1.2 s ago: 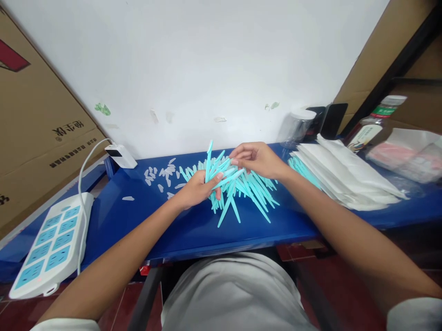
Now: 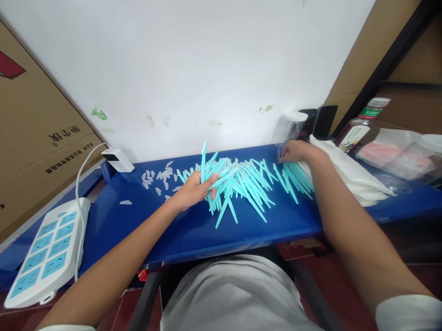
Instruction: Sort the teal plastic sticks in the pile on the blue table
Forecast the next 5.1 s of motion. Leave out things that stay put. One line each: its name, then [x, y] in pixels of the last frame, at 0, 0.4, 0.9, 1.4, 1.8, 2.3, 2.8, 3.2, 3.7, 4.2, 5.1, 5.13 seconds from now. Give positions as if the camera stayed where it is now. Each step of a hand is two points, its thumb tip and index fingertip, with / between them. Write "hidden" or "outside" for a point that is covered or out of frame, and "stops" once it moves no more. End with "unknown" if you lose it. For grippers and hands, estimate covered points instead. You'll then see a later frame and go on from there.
small bunch of teal plastic sticks: [209, 174] [209, 172] [212, 175] [213, 176] [213, 176] [213, 177] [215, 177] [216, 176] [211, 173] [213, 173] [171, 147] [167, 146]
clear plastic cap: hidden [278, 158] [243, 149] [232, 159] [231, 159] [229, 159] [228, 164] hidden hidden hidden hidden hidden
left hand: [220, 175]/[213, 198] [220, 175]/[212, 199] [222, 177]/[214, 200] [223, 178]/[215, 202] [223, 178]/[215, 202] [223, 178]/[215, 201] [225, 181]/[216, 204] [225, 181]/[214, 203] [220, 174]/[216, 196] [220, 171]/[226, 186] [184, 146]/[183, 161] [181, 144]/[180, 160]
right hand: [281, 163]/[283, 160] [277, 161]/[280, 162] [245, 145]/[243, 145] [233, 158]/[232, 158] [231, 157]/[232, 157] [234, 159]/[232, 156] [231, 164]/[228, 163] [224, 170]/[222, 171] [217, 167]/[218, 165] [235, 150]/[240, 156] [251, 144]/[253, 148] [251, 145]/[253, 149]

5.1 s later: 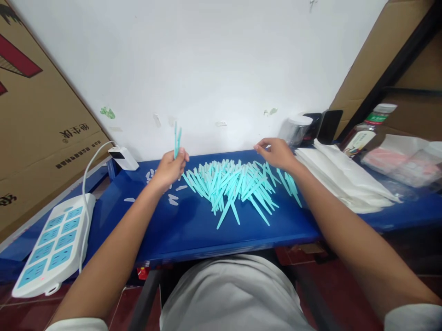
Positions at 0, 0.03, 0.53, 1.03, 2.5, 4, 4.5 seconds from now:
small bunch of teal plastic sticks: [177, 147] [172, 146] [135, 140] [127, 146] [134, 149] [198, 172] [205, 177]
handful of clear plastic caps: [157, 177] [157, 177] [157, 177] [151, 180] [159, 181] [277, 161] hidden
left hand: [190, 147]/[188, 162] [187, 145]/[185, 160] [134, 117]/[146, 142] [121, 120]/[137, 143] [130, 121]/[142, 143] [212, 165]/[209, 182] [218, 172]/[214, 190]
right hand: [255, 147]/[256, 151] [255, 147]/[256, 152] [174, 213]/[174, 171] [140, 196]/[157, 170] [155, 187]/[155, 191] [269, 142]/[269, 154] [252, 140]/[245, 148]

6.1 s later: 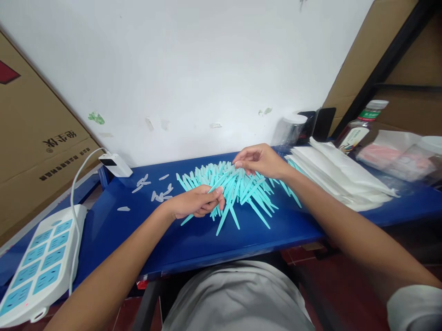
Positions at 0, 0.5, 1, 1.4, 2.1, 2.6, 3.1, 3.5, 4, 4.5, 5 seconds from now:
small bunch of teal plastic sticks: [209, 191] [209, 186] [207, 185] [207, 186] [205, 184] [207, 187] [208, 188] [209, 192] [208, 185] [205, 174] [208, 184]
clear plastic cap: [233, 166] [226, 161] [219, 159] [219, 159] [215, 159] hidden hidden hidden hidden hidden hidden
clear plastic cap: hidden hidden hidden hidden [225, 167] [221, 172] [223, 178] [221, 184] [221, 176] hidden hidden
left hand: [225, 189]/[217, 210] [221, 182]/[220, 202] [217, 176]/[228, 196] [214, 172]/[227, 197] [212, 171]/[227, 188] [215, 173]/[228, 193] [216, 174]/[230, 194] [219, 175]/[218, 196] [214, 168]/[223, 184] [214, 175]/[209, 185] [212, 184]/[209, 183]
right hand: [235, 166]/[234, 165] [255, 145]/[255, 149] [258, 157]/[261, 160] [259, 157]/[257, 155] [230, 168]/[227, 167] [226, 171]/[223, 169] [227, 176]/[222, 176] [221, 187]/[215, 187] [225, 172]/[222, 172] [235, 160]/[233, 157] [264, 147]/[263, 148]

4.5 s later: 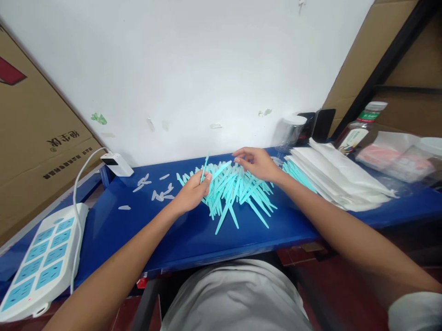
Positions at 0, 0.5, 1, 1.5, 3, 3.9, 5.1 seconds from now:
small bunch of teal plastic sticks: [204, 173] [207, 183] hidden hidden hidden hidden hidden
large bunch of teal plastic sticks: [298, 176] [298, 176] [298, 176] [292, 175] [188, 190] [183, 173] [188, 168]
left hand: [214, 174]/[209, 184] [211, 183]/[209, 182] [219, 187]/[213, 183] [216, 181]/[213, 180] [203, 165]/[200, 175] [207, 160]/[194, 180] [208, 167]/[202, 175]
right hand: [235, 159]/[233, 156] [263, 147]/[262, 148] [278, 173]/[296, 171] [289, 175]/[297, 174] [181, 181]/[195, 185] [196, 186]/[204, 190] [269, 153]/[266, 150]

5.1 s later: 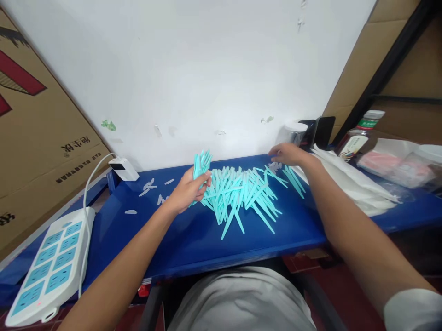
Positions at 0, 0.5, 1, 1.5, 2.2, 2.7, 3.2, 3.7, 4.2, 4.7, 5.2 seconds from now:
large bunch of teal plastic sticks: [200, 173] [207, 177] [208, 179] [206, 177] [207, 179] [211, 179] [212, 180] stops
clear plastic cap: hidden hidden hidden [233, 162] [233, 161] [227, 172] hidden hidden hidden hidden hidden
clear plastic cap: hidden hidden hidden hidden hidden hidden hidden hidden hidden [235, 162] [230, 170]
left hand: [215, 172]/[208, 180] [222, 179]/[214, 194] [223, 180]/[218, 196] [220, 177]/[216, 192] [222, 178]/[216, 194] [225, 182]/[217, 197] [224, 182]/[221, 198] [225, 184]/[219, 196] [225, 185]/[219, 199] stops
right hand: [272, 158]/[269, 155] [272, 168]/[273, 167] [270, 157]/[271, 158] [236, 158]/[235, 160] [239, 161]/[237, 159] [234, 170]/[231, 168] [257, 153]/[257, 156] unknown

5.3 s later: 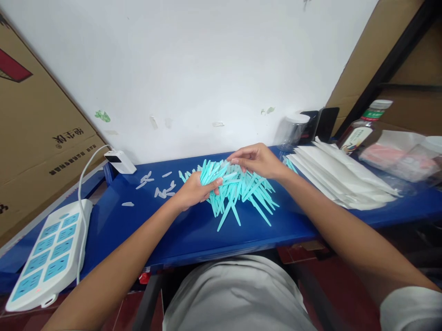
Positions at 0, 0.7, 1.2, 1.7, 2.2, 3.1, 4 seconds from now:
clear plastic cap: [227, 163] [229, 162] [233, 156] [235, 157] [237, 156] hidden hidden
clear plastic cap: hidden hidden hidden hidden [270, 162] [231, 163] [229, 165]
right hand: [232, 162]/[228, 162] [230, 161]/[232, 160] [237, 153]/[238, 152] [247, 147]/[246, 149] [268, 164]/[276, 167] [233, 163]/[234, 158] [230, 165]/[231, 164]

